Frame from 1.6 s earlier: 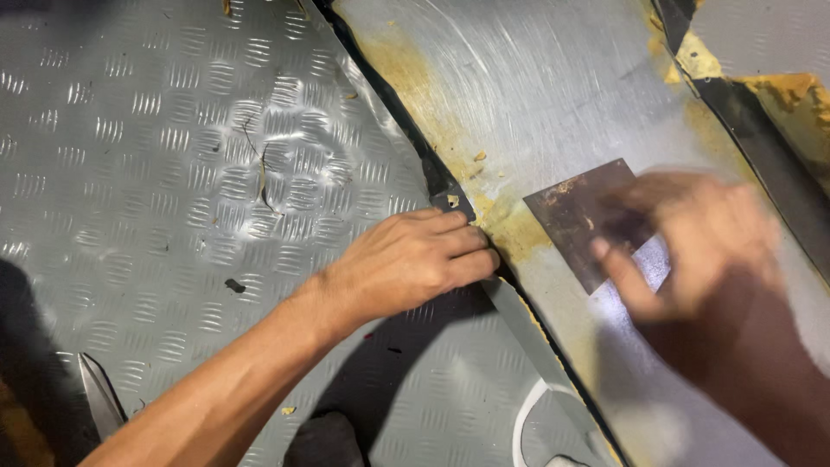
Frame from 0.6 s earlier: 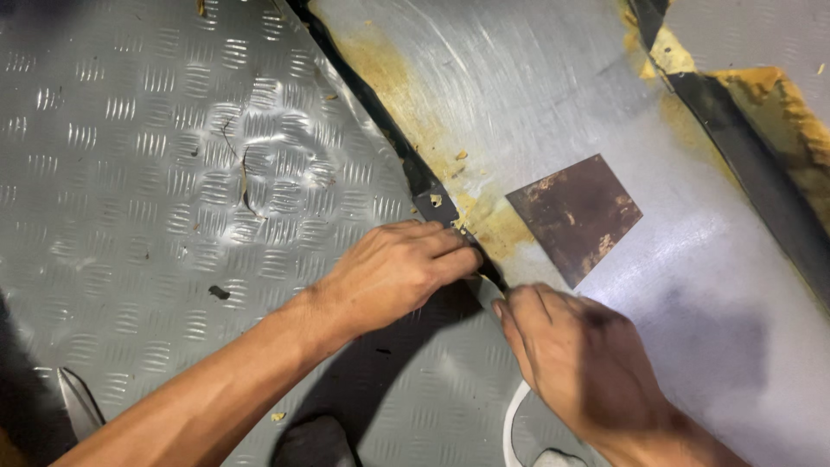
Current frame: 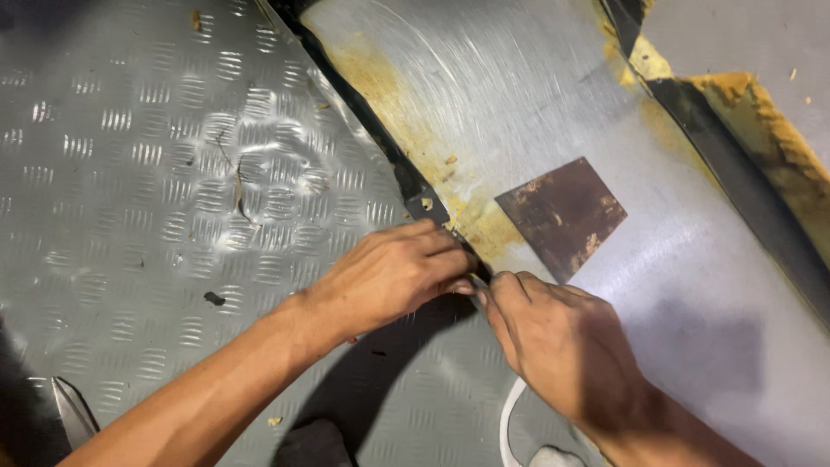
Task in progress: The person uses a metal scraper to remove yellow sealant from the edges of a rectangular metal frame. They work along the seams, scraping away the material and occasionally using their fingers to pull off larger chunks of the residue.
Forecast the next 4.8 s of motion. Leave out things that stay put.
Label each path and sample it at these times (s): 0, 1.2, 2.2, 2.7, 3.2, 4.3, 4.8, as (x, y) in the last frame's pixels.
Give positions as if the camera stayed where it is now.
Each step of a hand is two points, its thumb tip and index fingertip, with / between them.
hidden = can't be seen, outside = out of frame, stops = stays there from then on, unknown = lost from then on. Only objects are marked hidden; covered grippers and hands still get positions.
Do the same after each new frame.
left hand: (466, 295)/(461, 269) (471, 285)/(458, 268) (473, 279)/(459, 265) (470, 278)/(455, 268) (455, 289)/(461, 267) (432, 269)/(441, 253) (436, 260)/(433, 252)
right hand: (489, 303)/(514, 316) (485, 301)/(503, 312) (485, 300)/(498, 296) (497, 313)/(496, 294) (485, 308)/(501, 307) (474, 289)/(488, 281) (488, 270)/(487, 262)

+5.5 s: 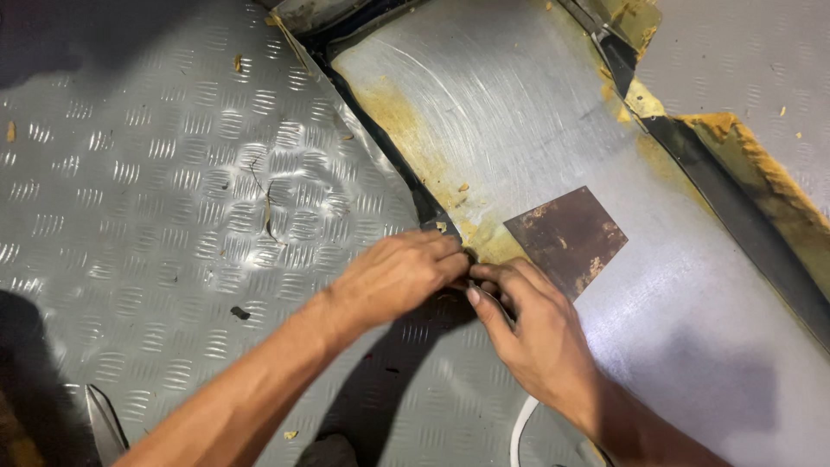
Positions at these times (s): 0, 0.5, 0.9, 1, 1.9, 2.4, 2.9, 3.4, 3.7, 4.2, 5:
left hand: (454, 276)/(459, 263) (444, 285)/(453, 272) (435, 278)/(443, 264) (421, 262)/(438, 237) (445, 272)/(450, 262) (462, 306)/(459, 277) (410, 207)/(424, 202) (451, 200)/(441, 199) (445, 208)/(448, 193) (478, 253)/(464, 233) (417, 254)/(401, 241)
right hand: (476, 295)/(480, 274) (477, 298)/(484, 280) (474, 299)/(475, 276) (477, 304)/(469, 272) (475, 295)/(473, 277) (474, 297)/(491, 293) (476, 291)/(488, 287) (471, 296)/(472, 282) (475, 301)/(491, 299) (466, 307)/(476, 300) (445, 345)/(459, 339)

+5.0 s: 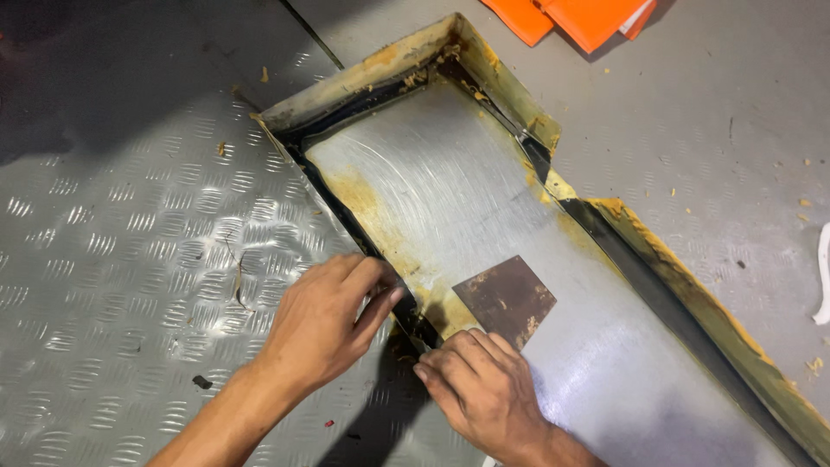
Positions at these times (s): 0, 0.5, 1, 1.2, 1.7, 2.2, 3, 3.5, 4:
flat rusty metal scraper: (507, 300) (507, 300) (507, 300) (507, 300) (507, 300) (515, 310) (560, 241) (515, 322) (485, 302)
left hand: (397, 294)/(384, 284) (388, 279)/(387, 270) (389, 283)/(382, 276) (390, 284)/(383, 272) (382, 280)/(383, 276) (387, 236)/(377, 228) (354, 136)/(317, 72) stops
right hand: (422, 371)/(432, 366) (576, 225)/(570, 199) (576, 231)/(551, 196) (583, 252)/(550, 212) (577, 249)/(547, 211) (523, 346)/(544, 285) (560, 279)/(565, 254) (524, 375)/(479, 320) (493, 345)/(450, 302)

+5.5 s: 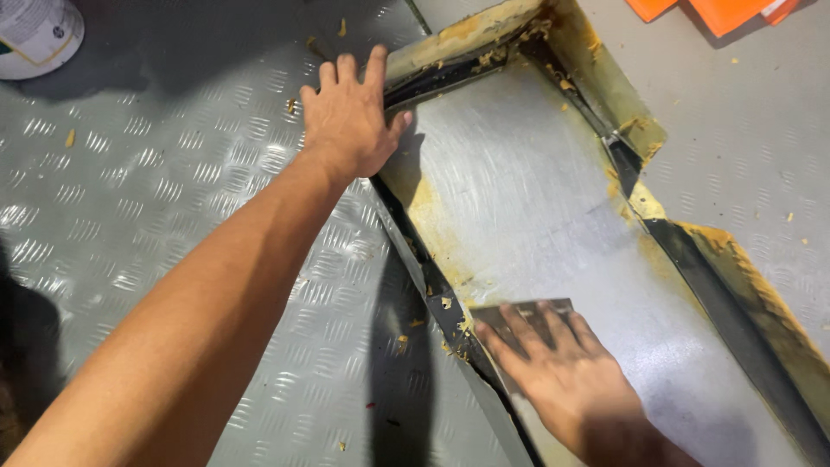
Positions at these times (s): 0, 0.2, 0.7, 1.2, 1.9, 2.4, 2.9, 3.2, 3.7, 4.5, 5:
flat rusty metal scraper: (523, 337) (534, 342) (523, 330) (535, 340) (530, 331) (528, 332) (535, 332) (532, 325) (529, 325) (523, 302) (531, 324)
right hand: (537, 375)/(488, 322) (539, 380)/(495, 325) (540, 369)/(489, 316) (541, 377)/(493, 319) (543, 369)/(494, 313) (549, 369)/(496, 314) (549, 369)/(499, 318) (546, 370)/(493, 315) (523, 360)/(479, 308) (534, 356)/(490, 302) (534, 366)/(488, 316)

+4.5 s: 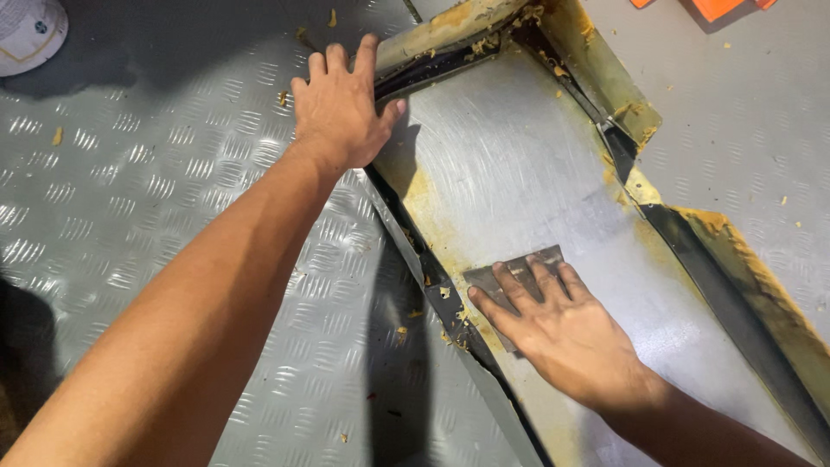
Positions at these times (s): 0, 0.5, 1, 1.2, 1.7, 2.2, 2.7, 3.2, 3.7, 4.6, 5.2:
flat rusty metal scraper: (516, 291) (524, 313) (517, 307) (522, 304) (520, 314) (512, 300) (499, 276) (497, 273) (533, 330) (521, 328) (517, 328)
right hand: (527, 345)/(483, 292) (527, 354)/(480, 305) (519, 348)/(472, 300) (516, 348)/(472, 297) (513, 350)/(466, 298) (514, 344)/(462, 289) (512, 322)/(462, 279) (506, 327)/(461, 278) (545, 383)/(507, 334) (548, 367)/(481, 324) (525, 379)/(480, 320)

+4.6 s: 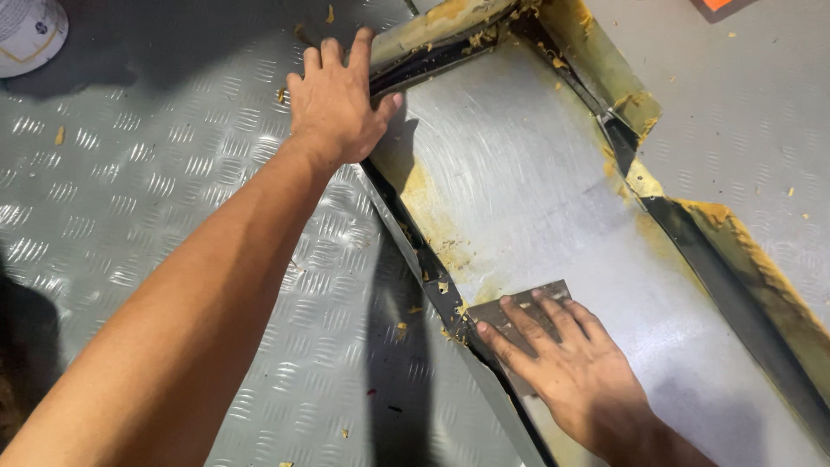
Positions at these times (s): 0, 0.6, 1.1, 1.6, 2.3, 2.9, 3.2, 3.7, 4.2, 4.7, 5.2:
flat rusty metal scraper: (521, 326) (517, 326) (520, 341) (516, 332) (518, 327) (520, 321) (520, 320) (574, 310) (571, 315) (579, 257) (600, 238)
left hand: (396, 105)/(361, 31) (397, 105)/(363, 30) (399, 107)/(366, 30) (399, 107)/(365, 32) (398, 106)/(364, 33) (403, 106)/(369, 30) (398, 109)/(365, 37) (468, 279)/(472, 271) (469, 307)/(486, 299) (427, 106)/(415, 109) (377, 106)/(349, 36)
right hand: (548, 365)/(482, 322) (526, 377)/(481, 319) (525, 389)/(483, 334) (526, 381)/(471, 321) (525, 380)/(483, 322) (530, 382)/(487, 323) (528, 376)/(483, 322) (589, 366)/(548, 293) (588, 365)/(548, 302) (576, 274)/(558, 217) (588, 261)/(585, 205)

